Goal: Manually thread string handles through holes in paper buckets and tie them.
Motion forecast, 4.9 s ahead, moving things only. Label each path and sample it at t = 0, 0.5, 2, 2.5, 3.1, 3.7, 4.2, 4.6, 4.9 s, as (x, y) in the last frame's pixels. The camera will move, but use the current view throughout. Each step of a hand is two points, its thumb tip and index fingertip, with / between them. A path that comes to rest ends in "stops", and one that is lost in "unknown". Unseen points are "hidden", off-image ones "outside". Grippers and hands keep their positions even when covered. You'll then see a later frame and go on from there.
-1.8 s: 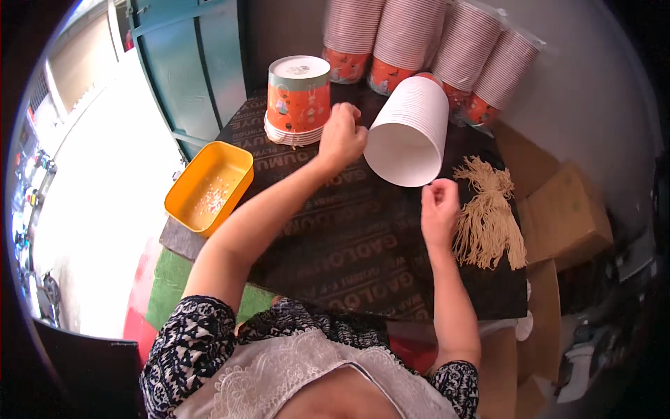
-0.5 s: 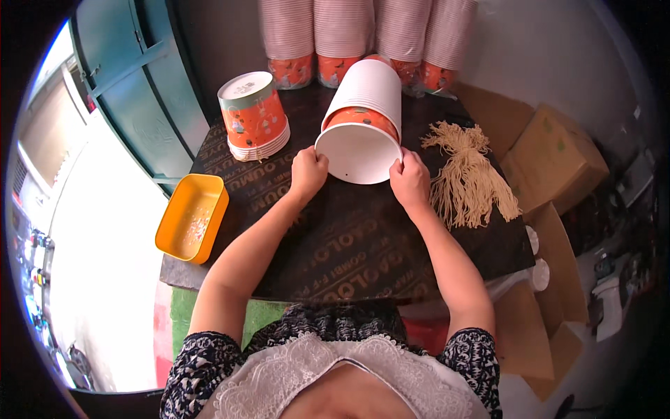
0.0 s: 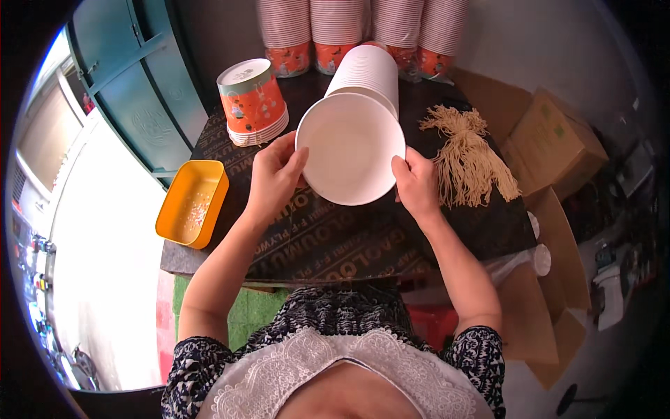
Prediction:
orange paper bucket: (351, 149) (341, 154) (324, 178) (328, 173) (328, 173) (341, 174) (325, 171) stops
left hand: (306, 149)/(307, 136) (283, 168)/(287, 154) (332, 223)/(328, 217) (339, 223)/(331, 213) (330, 222)/(326, 215) (181, 200)/(179, 200) (195, 191)/(193, 187) (216, 194)/(219, 193) (235, 204)/(239, 205)
right hand: (397, 157)/(390, 162) (385, 171)/(381, 165) (357, 214)/(353, 207) (352, 217)/(346, 209) (348, 221)/(348, 215) (374, 191)/(374, 186) (343, 205)/(343, 187) (435, 196)/(437, 191) (470, 208)/(473, 205)

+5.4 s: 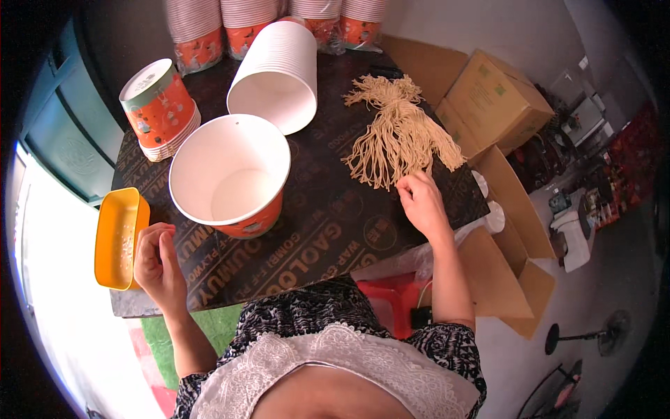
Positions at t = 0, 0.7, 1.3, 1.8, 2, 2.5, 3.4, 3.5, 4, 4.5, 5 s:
orange paper bucket: (231, 176) (231, 176) (231, 176) (231, 176) (231, 176) (231, 176) (231, 176) (231, 176) (231, 176) (235, 194) (235, 195)
beige string handle: hidden hidden (392, 179) (350, 224) (350, 228) (352, 220) (298, 236) (308, 242) (316, 237) (328, 233) (327, 233)
left hand: (163, 233)/(169, 235) (168, 231)/(174, 232) (170, 232)/(176, 234) (174, 231)/(181, 234) (175, 233)/(182, 235) (183, 233)/(187, 235) (248, 259)/(244, 280) (244, 260)/(240, 280) (180, 221)/(185, 193) (234, 246)/(224, 229) (213, 239)/(198, 221)
right hand: (399, 189)/(403, 187) (395, 201)/(398, 201) (394, 190)/(401, 189) (334, 268)/(340, 267) (360, 232)/(356, 228) (331, 260)/(336, 256) (264, 270)/(267, 262) (261, 270)/(265, 263) (276, 261)/(283, 267) (285, 251)/(297, 259) (284, 250)/(297, 259)

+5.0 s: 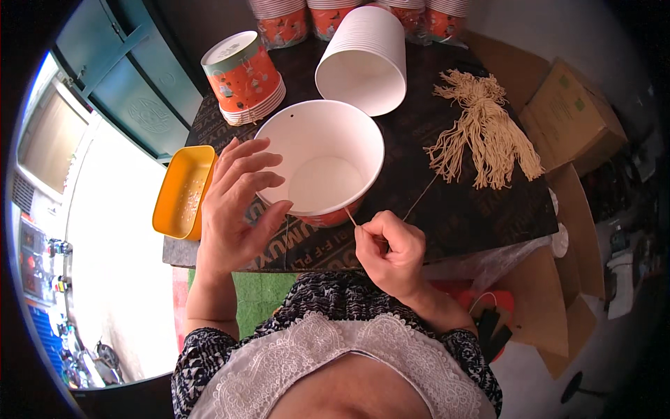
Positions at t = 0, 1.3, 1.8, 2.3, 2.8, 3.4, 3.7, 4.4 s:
orange paper bucket: (319, 163) (317, 161) (318, 161) (317, 162) (311, 164) (310, 164) (301, 141) (302, 120)
beige string handle: (404, 218) (408, 210) (408, 210) (407, 209) (383, 209) (383, 210) (381, 205) (381, 162)
left hand: (288, 203)/(277, 183) (322, 194)/(345, 179) (324, 198)/(348, 185) (334, 200)/(351, 188) (332, 196)/(338, 193) (330, 202)/(314, 205) (326, 183)/(313, 184) (333, 153)/(326, 155)
right hand: (358, 227)/(369, 239) (360, 216)/(372, 229) (356, 221)/(371, 231) (348, 213)/(357, 216) (355, 207)/(364, 185) (343, 206)/(350, 189) (338, 186)/(340, 174) (357, 150)/(350, 140)

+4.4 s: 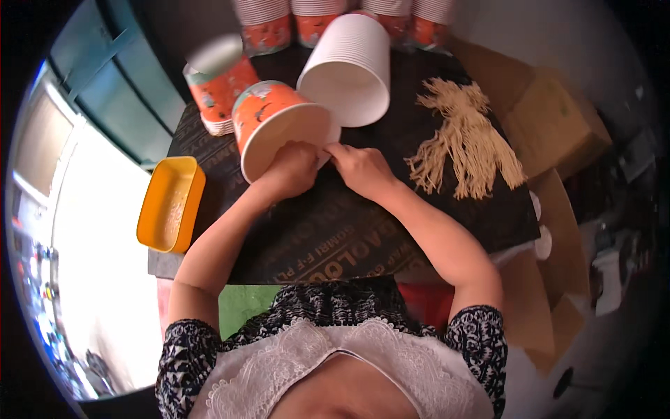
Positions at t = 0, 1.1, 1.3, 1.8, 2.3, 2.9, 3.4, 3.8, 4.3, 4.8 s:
beige string handle: (361, 171) (351, 166) (350, 166) (351, 170) (346, 168) (339, 172) (341, 170) (338, 167) (341, 165) (352, 168)
left hand: (314, 162)/(307, 165) (327, 156)/(319, 159) (327, 154)/(320, 157) (323, 157)/(322, 163) (325, 156)/(323, 164) (326, 159)/(327, 162) (326, 160)/(328, 163) (329, 166)/(330, 165) stops
right hand: (338, 159)/(331, 150) (338, 163)/(331, 149) (338, 166)/(332, 153) (337, 171)/(331, 158) (344, 169)/(351, 161) (343, 171)/(345, 169) (342, 171)/(345, 170) (341, 162)/(338, 170) (347, 170)/(345, 170) (347, 166)/(340, 149)

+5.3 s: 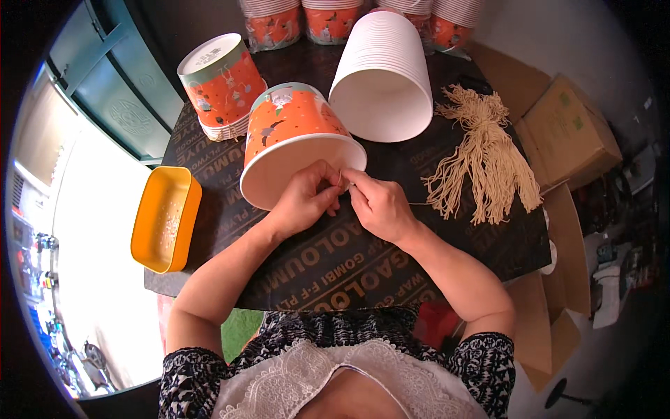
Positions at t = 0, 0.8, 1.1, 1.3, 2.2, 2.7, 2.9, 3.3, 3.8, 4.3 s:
beige string handle: (379, 199) (377, 196) (378, 196) (377, 196) (375, 196) (375, 194) (376, 195) (376, 198) (351, 261) (354, 261)
left hand: (341, 189)/(337, 187) (339, 191)/(338, 187) (341, 190)/(340, 184) (342, 190)/(338, 183) (338, 192)/(333, 189) (335, 193)/(331, 189) (334, 188)/(333, 183) (328, 184)/(328, 178) (334, 183)/(329, 178) (337, 189)/(334, 183)
right hand: (355, 188)/(348, 172) (350, 188)/(351, 186) (350, 189)/(355, 186) (350, 190)/(355, 186) (357, 192)/(349, 182) (356, 186)/(348, 173) (356, 185)/(348, 174) (355, 196)/(347, 184) (352, 189)/(358, 187) (357, 185)/(347, 168)

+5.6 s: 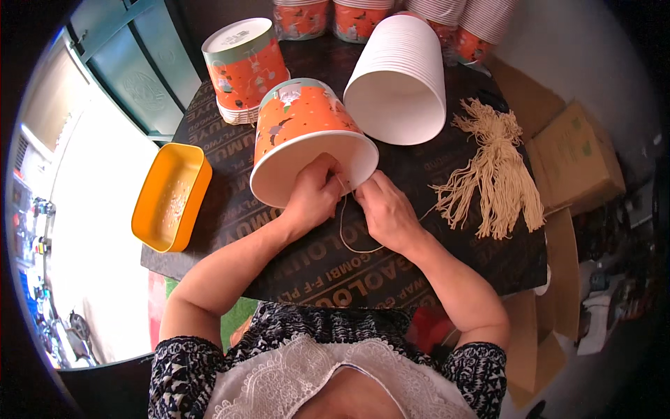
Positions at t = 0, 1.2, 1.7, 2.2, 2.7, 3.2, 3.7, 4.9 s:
orange paper bucket: (310, 140) (311, 138) (287, 140) (289, 140) (292, 147) stops
beige string handle: (361, 251) (365, 244) (356, 221) (379, 174) (368, 184) (373, 195) (388, 188) (380, 200)
left hand: (341, 176)/(341, 177) (352, 175)/(348, 185) (332, 162)/(330, 170) (326, 165)/(324, 177) (333, 170)/(331, 184) (335, 172)/(334, 183) (336, 180)/(338, 187) (339, 186)/(338, 180)
right hand: (363, 196)/(362, 187) (369, 199)/(364, 187) (351, 213)/(365, 203) (389, 173)/(391, 169) (353, 193)/(355, 183) (351, 191)/(348, 183) (347, 189)/(344, 175) (346, 179)/(347, 174)

